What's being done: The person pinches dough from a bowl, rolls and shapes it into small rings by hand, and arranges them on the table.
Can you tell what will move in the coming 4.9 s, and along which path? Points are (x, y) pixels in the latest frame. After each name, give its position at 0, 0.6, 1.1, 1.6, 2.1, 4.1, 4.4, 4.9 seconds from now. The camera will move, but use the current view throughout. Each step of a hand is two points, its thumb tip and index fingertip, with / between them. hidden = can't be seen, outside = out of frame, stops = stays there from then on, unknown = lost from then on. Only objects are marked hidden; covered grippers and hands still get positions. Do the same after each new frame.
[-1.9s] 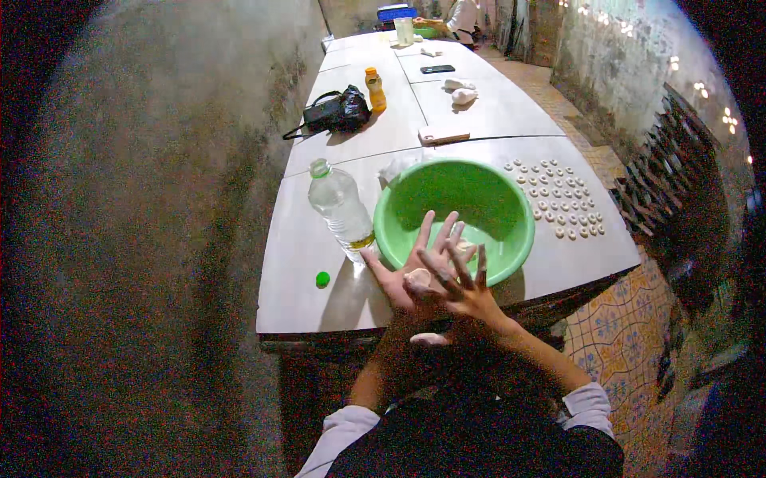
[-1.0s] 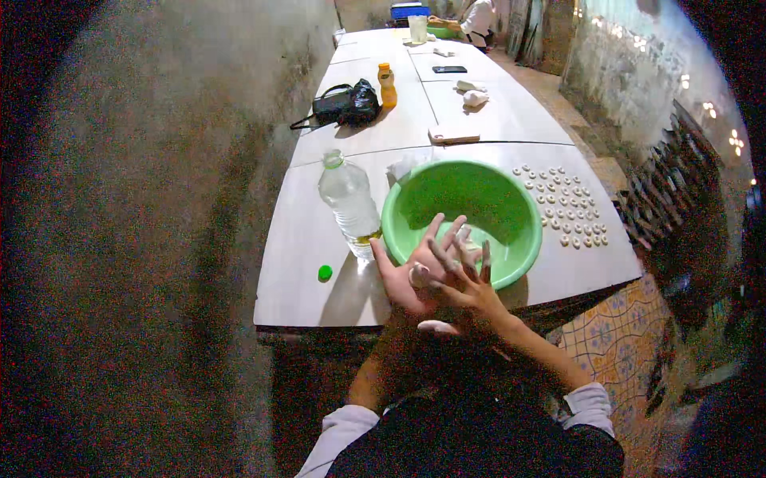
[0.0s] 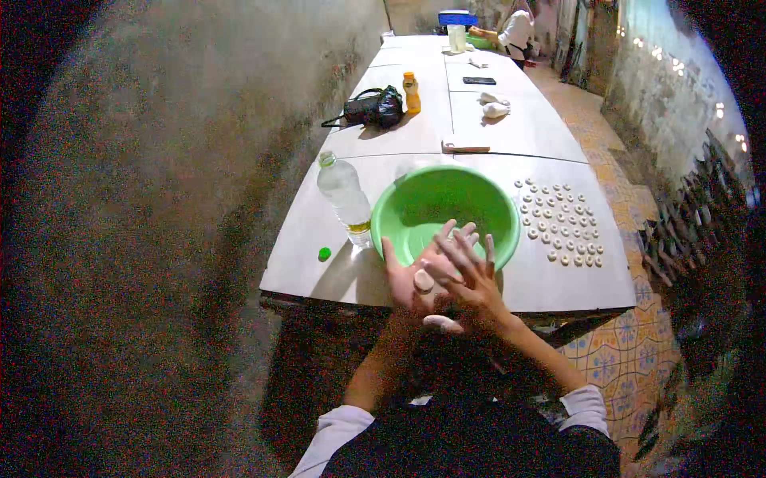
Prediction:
small white dough piece: (424, 281) (431, 282) (437, 284) (437, 282) (435, 285) (426, 279) (416, 269) (393, 256)
right hand: (421, 319)/(419, 266) (434, 325)/(441, 276) (432, 319)/(440, 277) (429, 310)/(440, 274) (432, 298)/(439, 280) (436, 290)/(434, 281) (421, 274)/(421, 268) (400, 258)/(393, 249)

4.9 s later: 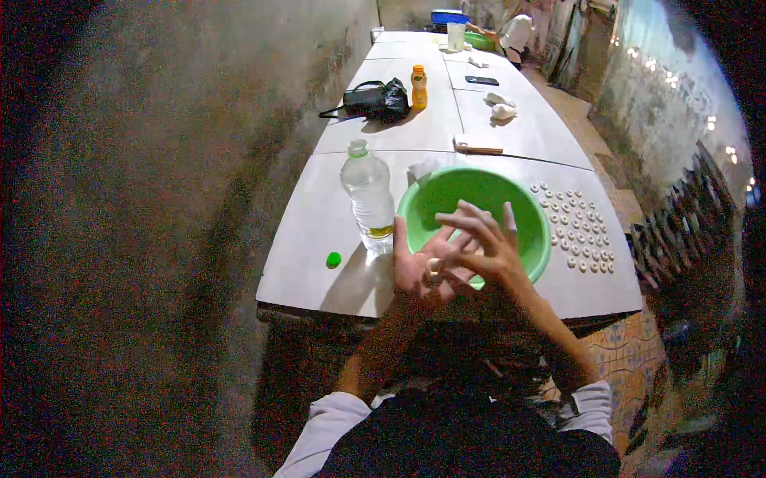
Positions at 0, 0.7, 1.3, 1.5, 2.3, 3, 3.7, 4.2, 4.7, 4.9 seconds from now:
small white dough piece: (434, 266) (439, 277) (426, 281) (424, 279) (426, 287) (431, 268) (437, 273) (429, 271) stops
left hand: (389, 213)/(468, 205) (399, 222)/(469, 213) (380, 228)/(452, 213) (377, 228)/(450, 212) (381, 226)/(448, 210) (388, 229)/(453, 214) (388, 230)/(453, 212) (385, 229)/(450, 212) (394, 225)/(456, 225) (394, 228)/(459, 231)
right hand: (446, 269)/(439, 260) (449, 284)/(443, 273) (437, 287)/(438, 277) (433, 291)/(425, 278) (436, 292)/(435, 276) (447, 267)/(446, 257) (445, 273)/(438, 264) (440, 268)/(438, 259) (441, 268)/(437, 254) (443, 276)/(433, 262)

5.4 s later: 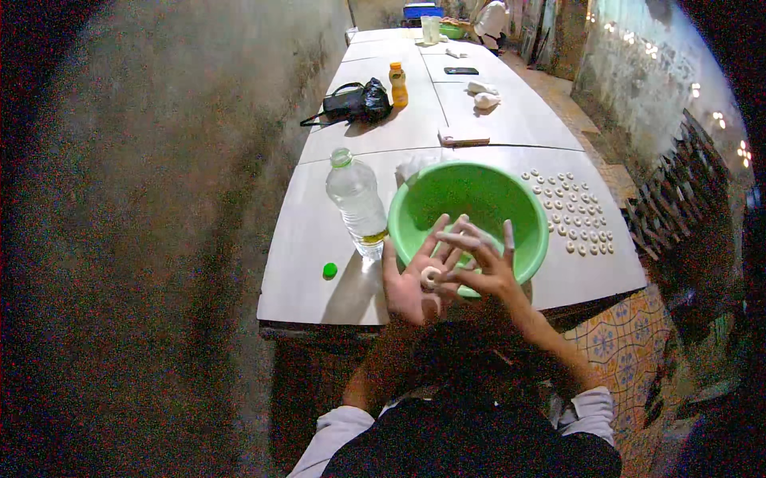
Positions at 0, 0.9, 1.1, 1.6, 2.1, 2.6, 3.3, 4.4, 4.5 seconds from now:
small white dough piece: (431, 277) (426, 284) (430, 284) (431, 282) (432, 279) (437, 246) (439, 262) (464, 242) (477, 230)
left hand: (380, 234)/(448, 213) (380, 235)/(444, 213) (384, 238)/(445, 215) (382, 238)/(444, 215) (380, 238)/(438, 217) (393, 235)/(441, 224) (402, 225)/(453, 205) (437, 210)/(460, 203) (457, 223)/(460, 207)
right hand: (446, 284)/(438, 273) (442, 281)/(438, 271) (443, 279)/(430, 271) (439, 282)/(433, 271) (436, 286)/(433, 252) (446, 240)/(454, 221) (455, 266)/(445, 247) (473, 243)/(475, 226) (481, 233)/(486, 218)

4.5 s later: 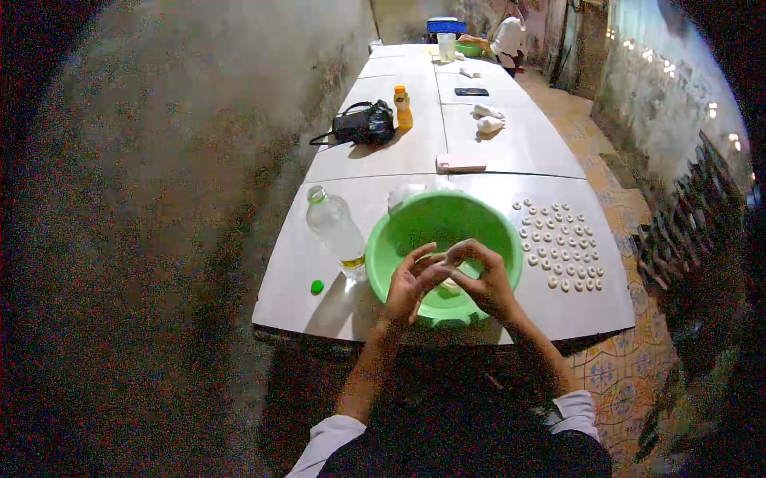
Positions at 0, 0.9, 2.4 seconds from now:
small white dough piece: (444, 264) (464, 272) (527, 283)
left hand: (423, 257)/(433, 240) (457, 273)/(451, 254) (526, 286)/(522, 280)
right hand: (446, 268)/(453, 254) (467, 275)/(475, 256) (535, 283)/(534, 276)

